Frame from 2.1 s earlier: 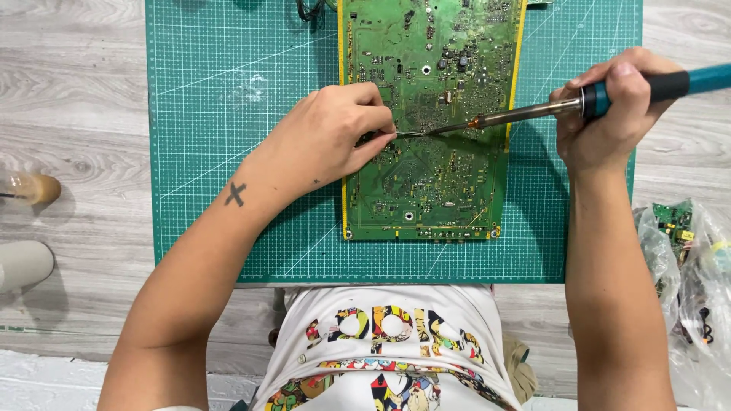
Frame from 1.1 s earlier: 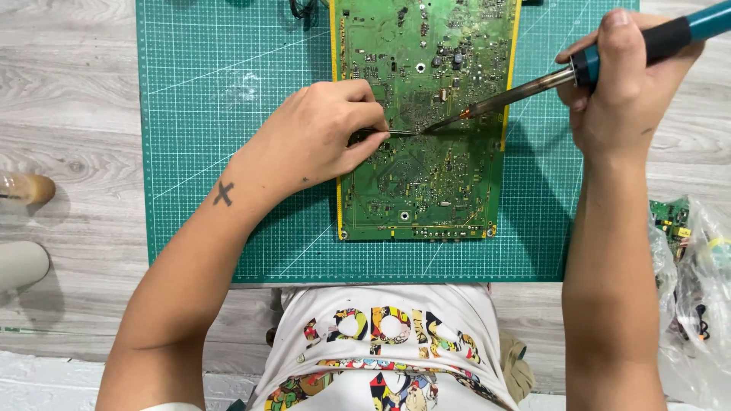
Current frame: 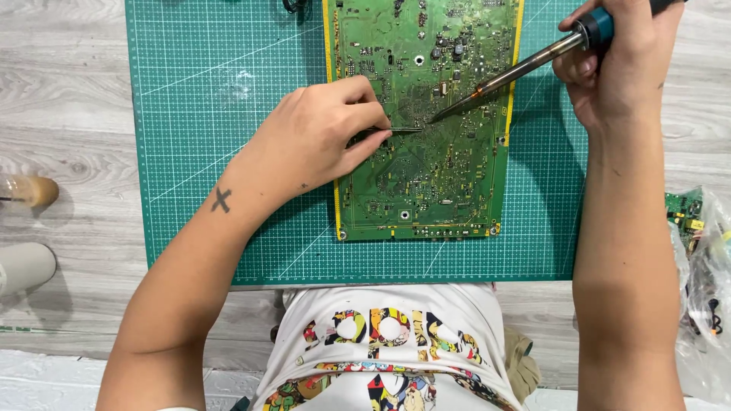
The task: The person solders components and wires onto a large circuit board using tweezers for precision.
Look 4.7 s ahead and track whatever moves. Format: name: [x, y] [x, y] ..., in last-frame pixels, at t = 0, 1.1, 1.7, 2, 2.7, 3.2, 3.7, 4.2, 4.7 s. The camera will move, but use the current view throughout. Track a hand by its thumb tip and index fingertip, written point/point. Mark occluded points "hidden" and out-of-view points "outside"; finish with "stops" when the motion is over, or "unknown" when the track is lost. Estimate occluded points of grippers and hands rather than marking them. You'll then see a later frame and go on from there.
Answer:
metal tweezers: [393, 130] [395, 131] [395, 128] [392, 125] [393, 128] [386, 128] [380, 107] [380, 116] [380, 121]
left hand: [384, 138]/[377, 128] [388, 135]/[377, 128] [387, 133]/[380, 125] [384, 128]/[377, 120] [383, 134]/[382, 132] [372, 130]/[377, 137] [363, 110]/[373, 118] [382, 124]/[376, 112] [380, 127]/[373, 115]
right hand: outside/[584, 32] outside/[584, 32] [608, 1]/[599, 8] outside/[597, 9] outside/[591, 18] outside/[597, 8] outside/[590, 15] [622, 2]/[618, 3] [620, 2]/[613, 7]

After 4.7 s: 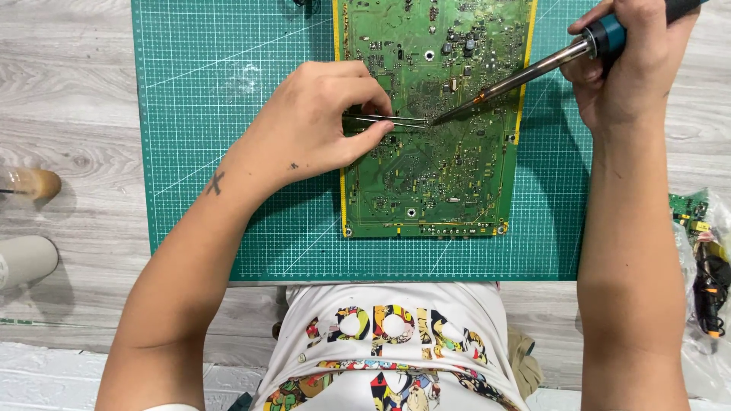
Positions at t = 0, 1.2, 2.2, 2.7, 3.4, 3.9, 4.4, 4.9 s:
metal tweezers: [386, 120] [403, 128] [407, 128] stops
left hand: [386, 127]/[379, 114] [395, 132]/[388, 123] [396, 135]/[391, 124] [396, 134]/[391, 126] [388, 137]/[402, 128] [389, 133]/[401, 123] [386, 129]/[394, 120] [389, 124]/[386, 120]
right hand: [631, 2]/[623, 6] [634, 3]/[638, 1] [636, 1]/outside [626, 6]/[611, 18] [628, 2]/[605, 37] [624, 3]/[594, 38] outside/[598, 28] [619, 1]/[606, 7]

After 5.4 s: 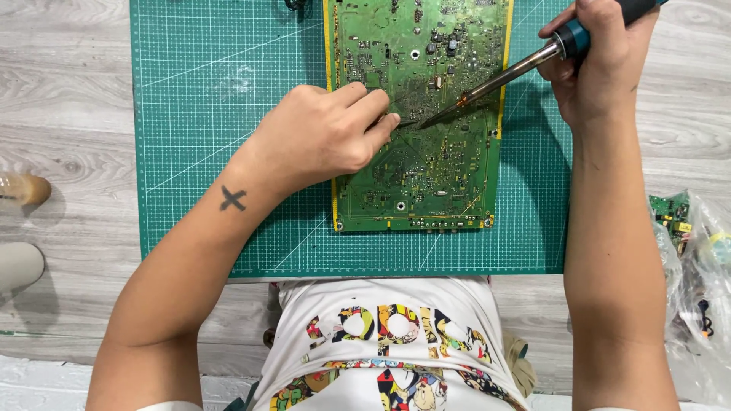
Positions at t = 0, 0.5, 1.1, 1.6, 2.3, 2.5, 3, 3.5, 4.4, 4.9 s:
teal-handled soldering iron: [569, 40] [571, 39] [574, 41] [571, 42] [577, 39] [576, 39] [574, 38] [573, 41] [568, 44] [497, 64]
metal tweezers: [401, 124] [402, 122] [400, 124] [398, 123] [237, 52] [239, 56] [248, 61] [253, 69] [259, 71] [242, 86]
left hand: [374, 127]/[386, 115] [381, 122]/[384, 115] [380, 127]/[385, 120] [385, 128]/[392, 117] [240, 58]/[237, 46] [245, 67]/[243, 47] [246, 74]/[242, 49] [248, 76]/[240, 58] [256, 67]/[259, 65] [266, 73]/[257, 77]
right hand: outside/[567, 33] [595, 2]/[573, 26] outside/[580, 20] [597, 1]/[584, 19] [601, 5]/[601, 4] [600, 4]/[600, 3] outside/[586, 13] outside/[575, 33] outside/[576, 30] [508, 72]/[487, 42]

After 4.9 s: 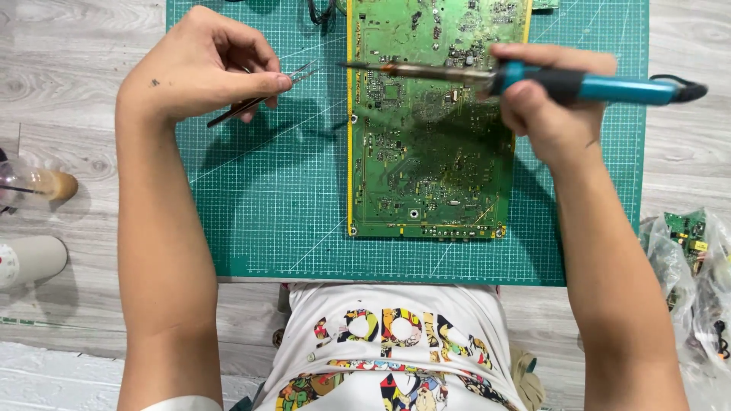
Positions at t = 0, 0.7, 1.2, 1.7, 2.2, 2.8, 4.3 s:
teal-handled soldering iron: [508, 79] [478, 87] [474, 84] [474, 88] [603, 21] [629, 31] [588, 78]
metal tweezers: [265, 92] [265, 95] [264, 94] [288, 61] [360, 111] [389, 129] [388, 133]
left hand: [288, 82]/[279, 85] [287, 84]/[277, 87] [285, 81]/[275, 88] [288, 62]/[276, 66] [355, 115]/[353, 101] [390, 137]/[387, 125] [386, 140]/[383, 128]
right hand: [519, 86]/[499, 57] [474, 99]/[474, 66] [468, 95]/[472, 67] [468, 85]/[466, 63] [649, 23]/[608, 48] [666, 32]/[622, 81] [620, 40]/[590, 58]

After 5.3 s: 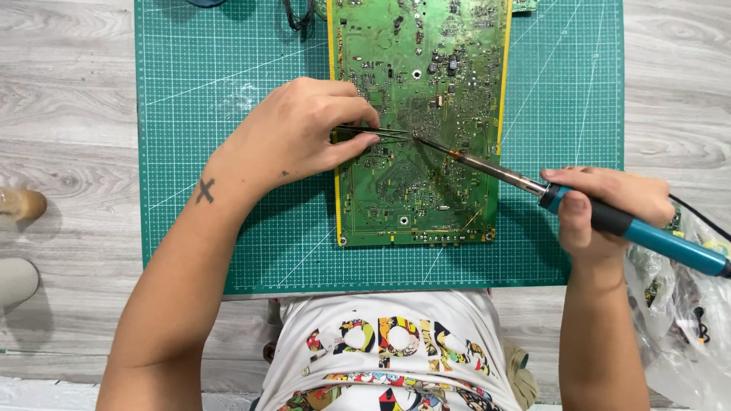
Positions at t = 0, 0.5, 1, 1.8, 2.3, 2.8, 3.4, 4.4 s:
teal-handled soldering iron: [554, 198] [569, 79] [576, 57] [586, 28] [566, 37] [554, 42] stops
right hand: [569, 185]/[556, 167] [584, 38]/[565, 60] unknown

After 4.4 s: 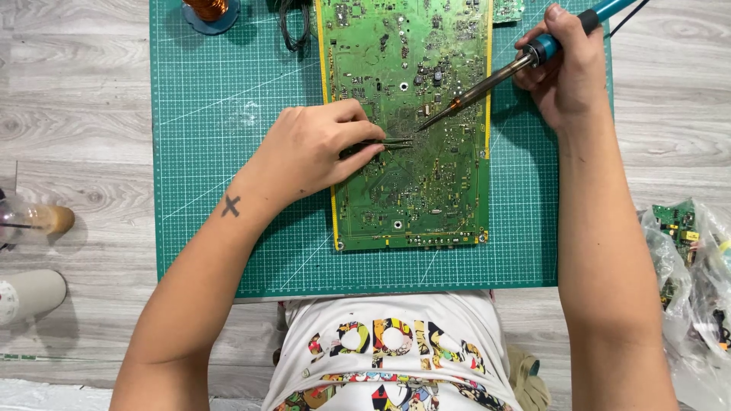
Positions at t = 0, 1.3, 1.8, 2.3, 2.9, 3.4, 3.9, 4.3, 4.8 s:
metal tweezers: [382, 143] [383, 145] [385, 146] [381, 143] [361, 99] [360, 97] [358, 96] [357, 95] [361, 100]
left hand: [378, 150]/[374, 138] [375, 150]/[372, 139] [377, 152]/[374, 143] [372, 144]/[369, 135] [357, 107]/[355, 97] [354, 104]/[355, 94] [350, 100]/[350, 90] [351, 102]/[350, 94] [358, 109]/[352, 103]

